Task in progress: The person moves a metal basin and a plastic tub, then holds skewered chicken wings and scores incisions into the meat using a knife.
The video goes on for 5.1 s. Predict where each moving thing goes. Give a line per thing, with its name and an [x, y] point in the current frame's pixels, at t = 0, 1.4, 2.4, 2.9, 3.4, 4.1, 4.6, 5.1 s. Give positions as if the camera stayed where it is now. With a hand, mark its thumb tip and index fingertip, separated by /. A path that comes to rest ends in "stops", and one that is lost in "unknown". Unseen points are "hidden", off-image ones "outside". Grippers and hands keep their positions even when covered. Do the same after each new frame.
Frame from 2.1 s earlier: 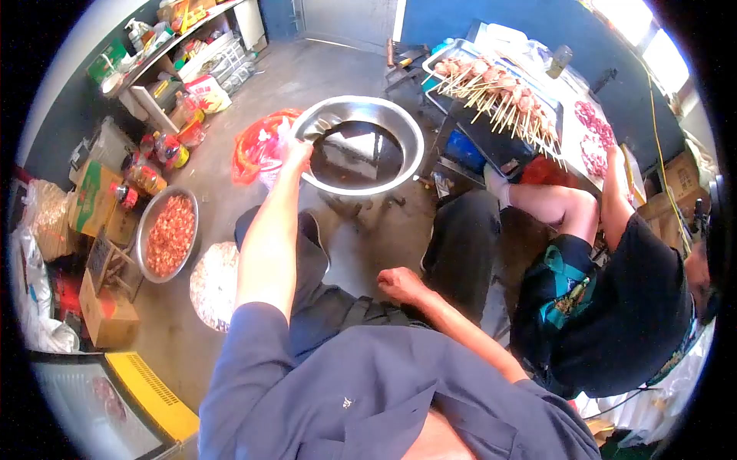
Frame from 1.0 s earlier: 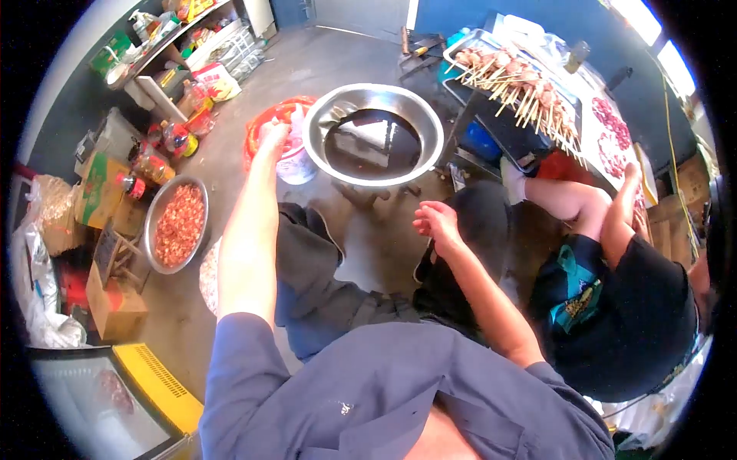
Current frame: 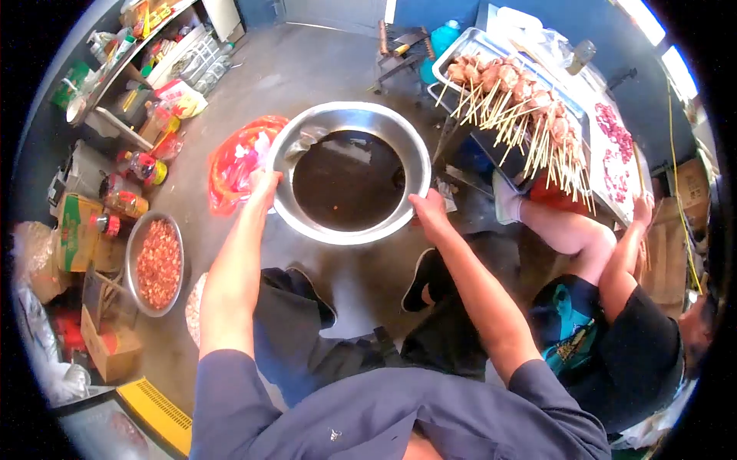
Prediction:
round metal basin: [348, 172] [342, 90] [352, 108] [353, 119] stops
metal tray of skewered chicken wings: [512, 95] [512, 95] [512, 95] [512, 95] [512, 95] [512, 95] [525, 106] [528, 107]
left hand: [279, 178]/[278, 172] [281, 92]/[279, 91] [307, 105]/[304, 106] [312, 114]/[309, 115] [311, 108]/[299, 105] [427, 99]/[426, 78] [440, 74]/[439, 77] [442, 74]/[443, 88]
right hand: [412, 197]/[411, 197] [401, 105]/[403, 108] [394, 110]/[395, 115] [393, 128]/[394, 132] [393, 143]/[402, 142] [490, 238]/[486, 235] [569, 229]/[562, 222] [590, 195]/[583, 193]

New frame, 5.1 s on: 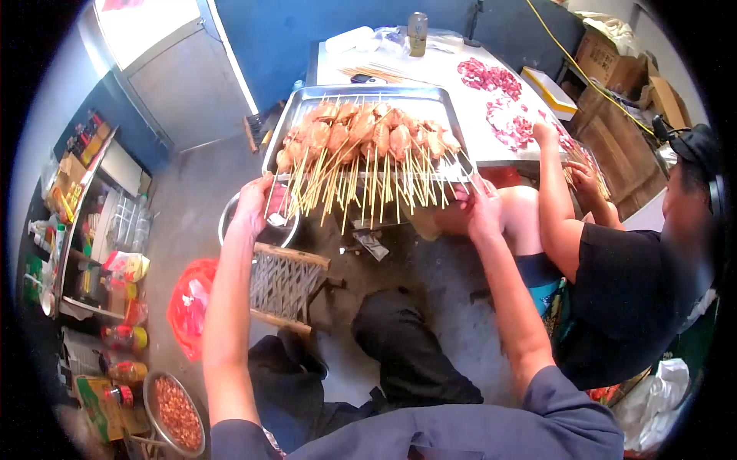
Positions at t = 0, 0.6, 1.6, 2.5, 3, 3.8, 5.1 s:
metal tray of skewered chicken wings: [368, 136] [365, 114] [367, 93] [376, 95] stops
left hand: [269, 173]/[278, 182] [280, 139]/[286, 150] [292, 112]/[294, 125] [186, 385]/[192, 385] outside [190, 306]/[196, 304] [136, 207]/[151, 186]
right hand: [475, 175]/[469, 177] [460, 137]/[459, 138] [451, 116]/[452, 119] [437, 249]/[434, 246] [424, 308]/[424, 305] [358, 252]/[354, 241] [158, 349]/[149, 371]

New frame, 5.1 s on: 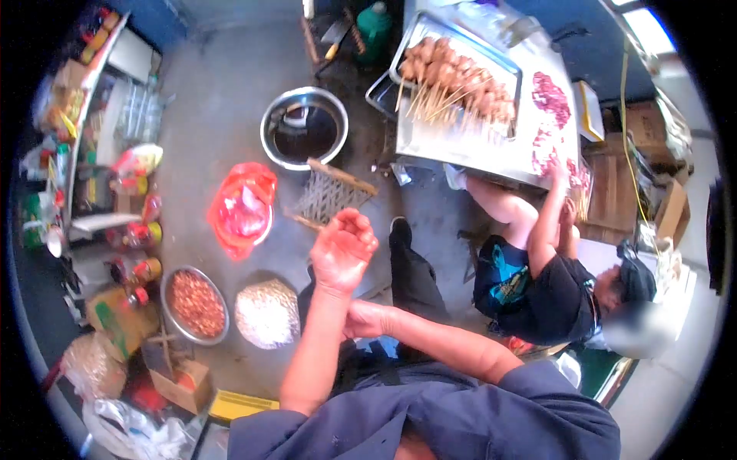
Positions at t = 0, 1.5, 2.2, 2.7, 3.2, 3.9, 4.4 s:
left hand: [333, 223]/[353, 212] [535, 404]/[526, 409] [569, 402]/[555, 411] [575, 401]/[560, 413] [565, 423]/[549, 432] [552, 447]/[542, 452] [564, 436]/[553, 442]
right hand: [326, 304]/[313, 320] [455, 388]/[467, 363] [525, 390]/[527, 390] [538, 384]/[544, 375] [529, 414]/[539, 411] [538, 441]/[543, 439] [535, 435]/[542, 431]

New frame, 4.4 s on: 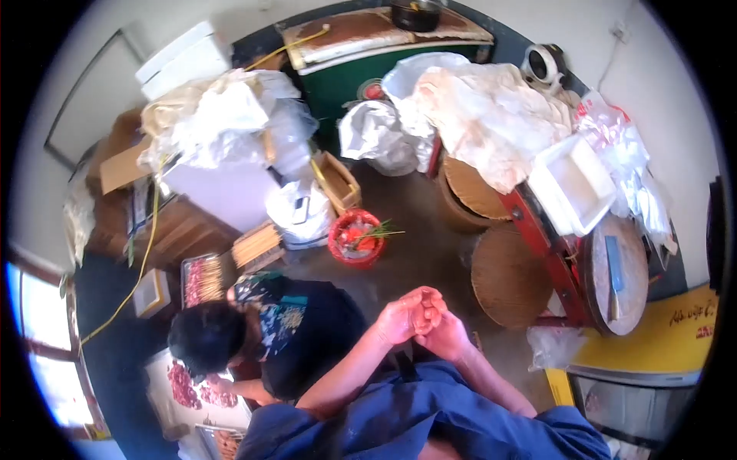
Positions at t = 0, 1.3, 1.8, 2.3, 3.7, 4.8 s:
left hand: [416, 295]/[437, 296] [434, 141]/[447, 146] [418, 141]/[429, 140] [440, 139]/[447, 144] [544, 158]/[538, 154] [546, 132]/[548, 137]
right hand: [442, 306]/[429, 308] [452, 159]/[444, 161] [438, 157]/[434, 161] [480, 157]/[471, 161] [592, 219]/[594, 228] [600, 214]/[598, 218]

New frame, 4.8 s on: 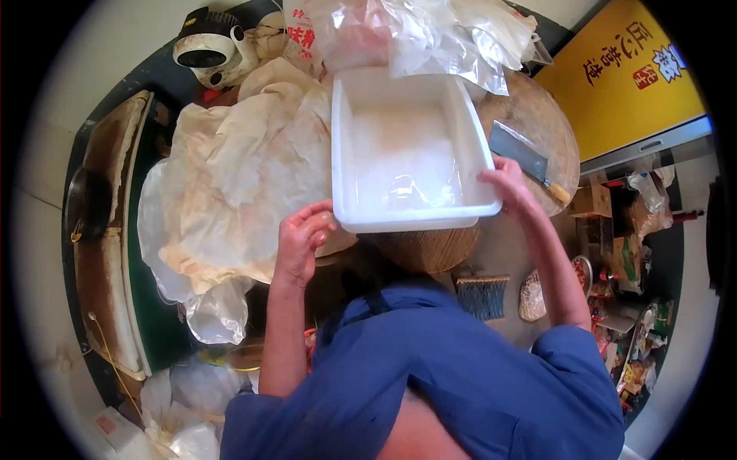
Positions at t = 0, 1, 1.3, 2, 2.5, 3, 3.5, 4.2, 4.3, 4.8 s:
white plastic tub: [409, 149] [538, 240] [562, 278] [536, 306] [521, 301] [510, 312] [522, 330] [540, 367] [540, 372] [551, 393]
left hand: [326, 216]/[333, 205] [370, 246]/[389, 236] [473, 286]/[481, 281] [289, 174]/[292, 166] [275, 165]/[282, 159] [420, 231]/[436, 223] [538, 319]/[544, 318] [565, 342]/[563, 345] [564, 349]/[563, 351] [572, 384]/[571, 385]
right hand: [481, 177]/[476, 170] [564, 320]/[559, 299] [560, 352]/[558, 335] [533, 350]/[531, 342] [525, 344]/[523, 338] [502, 354]/[503, 348] [501, 370]/[501, 368] [512, 396]/[512, 394] [513, 400]/[513, 398] [531, 415]/[528, 412]

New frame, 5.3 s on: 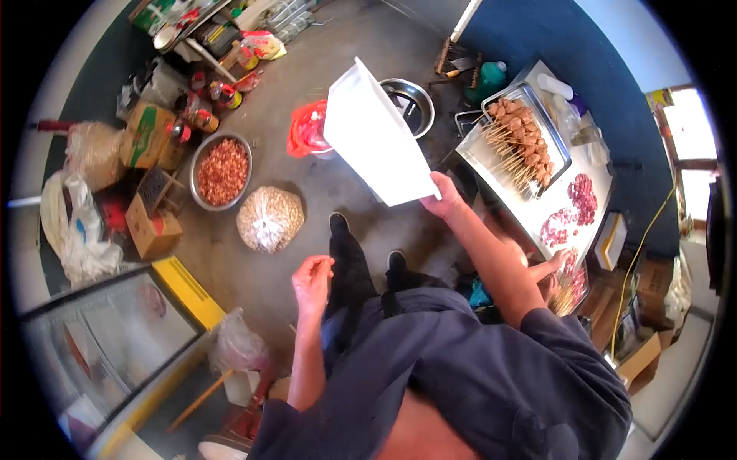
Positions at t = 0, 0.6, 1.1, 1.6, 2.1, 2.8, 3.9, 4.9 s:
round metal basin: [407, 108] [407, 108] [407, 108] [407, 108] [407, 108] [407, 108] [400, 107] [408, 90]
white plastic tub: [374, 136] [414, 73] [384, 97] [356, 90] [337, 116] [357, 140] [369, 134] [377, 123]
wooden folding stool with gray woven seat: [387, 164] [387, 164] [387, 164] [387, 164] [387, 164] [397, 163] [414, 161] hidden
left hand: [326, 262]/[329, 259] [301, 175]/[304, 175] [319, 94]/[322, 102] [304, 98]/[309, 100] [299, 126]/[297, 128] [324, 145]/[325, 145] [340, 149]/[339, 147] [349, 138]/[348, 136]
right hand: [425, 175]/[420, 176] [421, 115]/[419, 115] [425, 138]/[419, 135] [390, 118]/[388, 121] [411, 169]/[417, 170] [413, 160]/[413, 158] [410, 139]/[409, 142] [442, 106]/[442, 108]

